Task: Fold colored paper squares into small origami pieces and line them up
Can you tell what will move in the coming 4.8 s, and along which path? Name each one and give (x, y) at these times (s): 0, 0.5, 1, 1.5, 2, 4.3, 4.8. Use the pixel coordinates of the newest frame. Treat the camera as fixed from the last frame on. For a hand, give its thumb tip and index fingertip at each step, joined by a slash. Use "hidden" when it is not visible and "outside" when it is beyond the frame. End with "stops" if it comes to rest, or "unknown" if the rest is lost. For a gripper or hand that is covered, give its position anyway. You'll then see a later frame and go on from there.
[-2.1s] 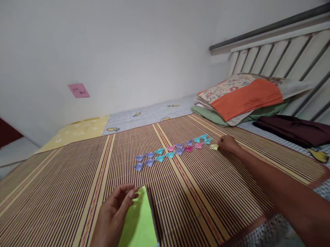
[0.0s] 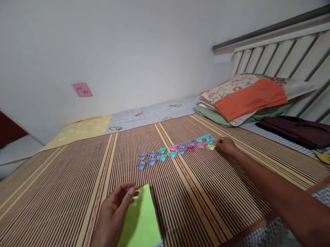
left hand: (136, 188)/(136, 187) (136, 187)/(138, 186) (132, 187)/(132, 186) (124, 187)/(125, 185) (124, 188)/(125, 186) (105, 191)/(110, 190) (107, 190)/(112, 189)

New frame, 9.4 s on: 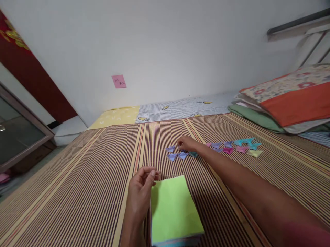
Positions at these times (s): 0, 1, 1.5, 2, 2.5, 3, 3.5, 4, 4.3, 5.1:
lime green paper square: (174, 207) (174, 207) (174, 207) (174, 207) (174, 207) (174, 207) (172, 202) (169, 198) (174, 206) outside
left hand: (156, 170)/(157, 171) (156, 170)/(157, 171) (157, 170)/(158, 171) (158, 169)/(158, 171) (157, 170)/(157, 171) (153, 174)/(153, 175) (176, 229)/(175, 202) (169, 215)/(170, 203) (162, 217)/(169, 212) outside
right hand: (177, 148)/(177, 144) (173, 148)/(172, 144) (174, 147)/(173, 143) (180, 138)/(180, 134) (196, 148)/(197, 149) (203, 190)/(200, 191) (203, 216)/(193, 215) (202, 220)/(191, 215) (211, 224)/(200, 205) outside

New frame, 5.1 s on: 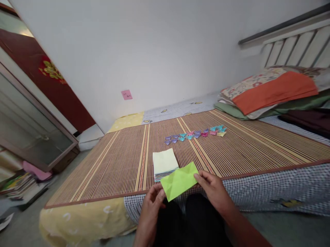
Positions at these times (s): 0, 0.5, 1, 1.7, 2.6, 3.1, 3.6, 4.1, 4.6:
lime green paper square: (179, 182) (182, 194) (182, 198) (192, 213) (194, 203) (194, 201) (184, 205) (180, 198) (177, 197)
left hand: (166, 189)/(166, 186) (182, 212)/(181, 199) (179, 201)/(178, 197) (192, 212)/(188, 205) (183, 201)/(198, 210) (186, 201)/(196, 206) (188, 203)/(186, 201) (181, 199)/(187, 199) (184, 203)/(184, 198)
right hand: (193, 173)/(195, 183) (198, 186)/(198, 193) (198, 197)/(197, 195) (201, 197)/(193, 187) (198, 193)/(189, 195) (199, 192)/(189, 194) (200, 204)/(190, 188) (194, 205)/(193, 212) (196, 200)/(200, 206)

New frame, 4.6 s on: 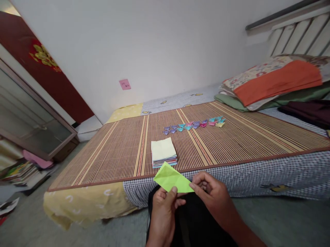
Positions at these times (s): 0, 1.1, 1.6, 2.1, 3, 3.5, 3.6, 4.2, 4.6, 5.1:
lime green paper square: (173, 180) (185, 192) (177, 183) (178, 187) (177, 186) (180, 190) (182, 196) stops
left hand: (179, 185)/(179, 181) (173, 186)/(177, 182) (173, 185)/(170, 178) (183, 191)/(183, 186) (180, 190)/(183, 190) (177, 189)/(181, 194) (178, 191)/(182, 196) (178, 189)/(182, 195) (176, 188)/(175, 177) (180, 194)/(174, 176)
right hand: (190, 182)/(194, 187) (192, 191)/(185, 185) (188, 190)/(187, 197) (188, 188)/(190, 193) (185, 189)/(187, 185) (195, 173)/(194, 178) (189, 180)/(189, 182) (184, 194)/(178, 189) (184, 187)/(186, 195) (185, 193)/(178, 185)

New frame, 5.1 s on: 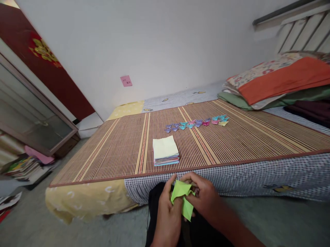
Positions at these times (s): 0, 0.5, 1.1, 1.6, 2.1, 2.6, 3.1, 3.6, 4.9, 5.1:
lime green paper square: (184, 196) (184, 196) (182, 197) (181, 192) (186, 194) (188, 193) (187, 197) (188, 199) (183, 184) (174, 157)
left hand: (183, 193)/(176, 175) (180, 186)/(184, 183) (181, 201)/(184, 184) (177, 188)/(171, 173) (179, 194)/(173, 188) (177, 190)/(175, 195) (174, 192)/(176, 199) (175, 191)/(174, 200) (176, 172)/(175, 182) (167, 150)/(166, 160)
right hand: (188, 192)/(181, 184) (185, 189)/(180, 182) (190, 188)/(182, 189) (194, 187)/(182, 184) (185, 178)/(184, 185) (189, 179)/(187, 183) (187, 181)/(187, 192) (185, 182)/(187, 192) (175, 163)/(181, 172) (172, 147)/(175, 151)

